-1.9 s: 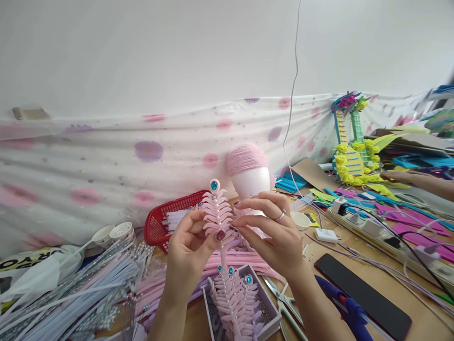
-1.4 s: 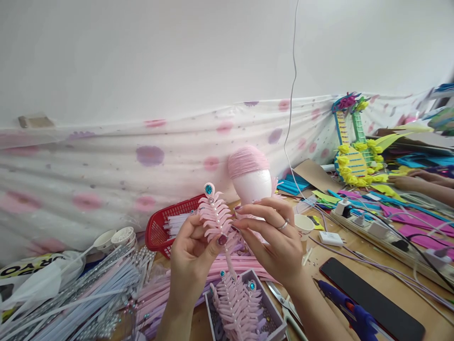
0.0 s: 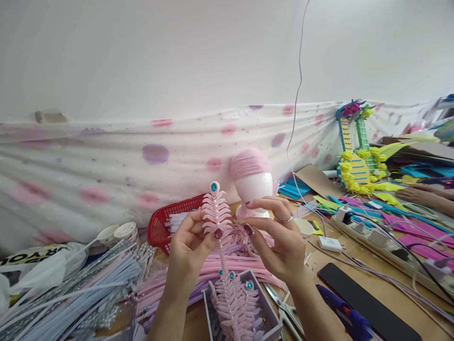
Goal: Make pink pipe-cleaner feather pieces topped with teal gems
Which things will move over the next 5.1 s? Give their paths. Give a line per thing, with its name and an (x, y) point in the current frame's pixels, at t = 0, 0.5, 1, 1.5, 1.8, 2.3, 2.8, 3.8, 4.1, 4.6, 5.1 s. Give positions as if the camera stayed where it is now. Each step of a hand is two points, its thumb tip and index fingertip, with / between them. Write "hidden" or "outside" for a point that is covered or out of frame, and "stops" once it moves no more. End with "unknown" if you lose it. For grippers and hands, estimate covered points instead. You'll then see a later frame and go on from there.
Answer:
left hand: (221, 226)/(210, 217) (223, 226)/(213, 220) (229, 234)/(214, 215) (223, 226)/(213, 214) (220, 225)/(214, 214) (230, 230)/(221, 217) (220, 231)/(211, 218) (226, 231)/(213, 220) (227, 232)/(212, 220) (227, 236)/(213, 221) (223, 228)/(211, 218)
right hand: (249, 225)/(239, 226) (237, 232)/(231, 237) (235, 226)/(229, 229) (240, 224)/(233, 228) (240, 225)/(235, 230) (247, 226)/(242, 230) (244, 227)/(236, 227) (240, 234)/(231, 236) (240, 235)/(230, 237) (243, 237)/(231, 235) (231, 231)/(225, 231)

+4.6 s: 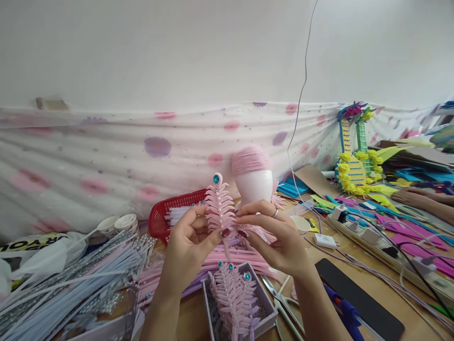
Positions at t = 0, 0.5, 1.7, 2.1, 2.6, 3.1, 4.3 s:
pink pipe-cleaner feather with teal gem: (220, 208) (215, 203) (213, 204) (210, 203) stops
left hand: (232, 227)/(217, 213) (228, 220)/(215, 211) (224, 217)/(211, 208) (219, 214)/(207, 206) stops
right hand: (246, 229)/(236, 226) (235, 223)/(229, 223) (235, 223)/(230, 223) (234, 222)/(230, 224) (235, 223)/(230, 225) (235, 222)/(230, 220) (233, 224)/(224, 224)

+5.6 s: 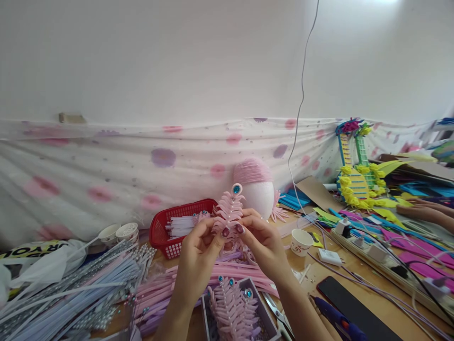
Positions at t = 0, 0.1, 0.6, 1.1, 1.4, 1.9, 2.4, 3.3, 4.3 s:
pink pipe-cleaner feather with teal gem: (229, 215) (229, 215) (230, 215) (241, 222) (242, 222) (242, 223) (242, 221) (190, 208) (216, 313)
pink pipe-cleaner feather with teal gem: (222, 305) (222, 305) (222, 305) (222, 305) (222, 305) (222, 305) (222, 305) (222, 305) (235, 319)
left hand: (230, 228)/(227, 223) (230, 227)/(227, 224) (232, 232)/(226, 228) (238, 241)/(233, 233) (244, 244)/(235, 231) (242, 239)/(233, 230) (242, 239)/(235, 229) (204, 219)/(194, 211) (228, 293)/(223, 282)
right hand: (238, 227)/(233, 231) (238, 227)/(234, 231) (238, 228)/(235, 230) (246, 218)/(252, 231) (248, 216)/(251, 229) (248, 219)/(247, 224) (247, 217)/(247, 224) (274, 202)/(263, 199) (263, 218)/(261, 225)

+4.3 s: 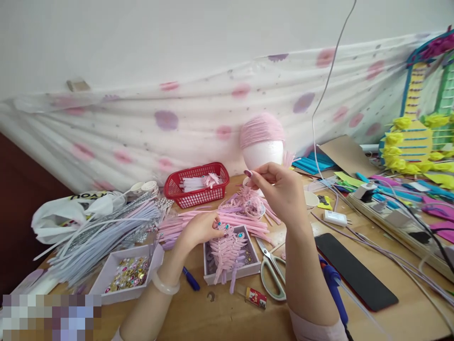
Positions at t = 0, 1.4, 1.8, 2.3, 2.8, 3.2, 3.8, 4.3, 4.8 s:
pink pipe-cleaner feather with teal gem: (226, 248) (218, 194) (218, 192) (220, 191) (224, 197) (220, 199) (213, 195) stops
left hand: (223, 232)/(220, 226) (219, 183)/(220, 183) (218, 191)/(218, 193) (214, 191)/(215, 192) (215, 198)/(217, 198) (213, 199)/(215, 201) (211, 186)/(210, 190) (209, 176)/(210, 179) (212, 188)/(211, 189)
right hand: (251, 173)/(250, 180) (219, 181)/(224, 185) (216, 183)/(220, 190) (216, 193)/(220, 193) (222, 202)/(225, 203) (218, 203)/(222, 206) (217, 190)/(225, 199) (214, 185)/(220, 194) (215, 188)/(224, 197)

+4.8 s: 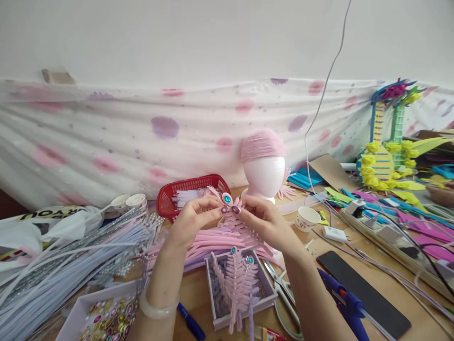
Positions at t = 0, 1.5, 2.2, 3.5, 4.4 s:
left hand: (231, 212)/(227, 212) (232, 212)/(228, 215) (231, 202)/(229, 205) (234, 204)/(232, 205) (238, 209)/(233, 209)
right hand: (233, 211)/(242, 221) (235, 211)/(237, 222) (237, 207)/(238, 216) (239, 203)/(240, 212) (240, 204)/(238, 212)

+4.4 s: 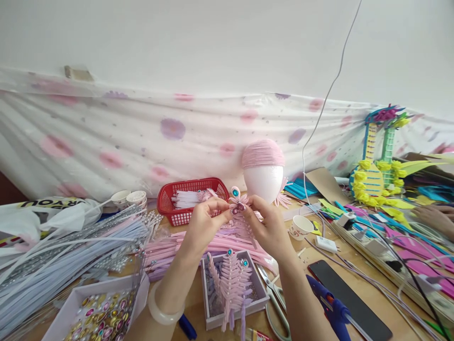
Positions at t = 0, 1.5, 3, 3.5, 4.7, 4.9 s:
left hand: (239, 210)/(234, 210) (237, 212)/(233, 211) (243, 213)/(235, 214) (236, 222)/(234, 222) (243, 208)/(236, 212) (243, 208)/(237, 212)
right hand: (241, 206)/(239, 213) (240, 204)/(240, 214) (241, 204)/(239, 209) (238, 208)/(236, 213) (248, 204)/(245, 205) (249, 202)/(246, 205)

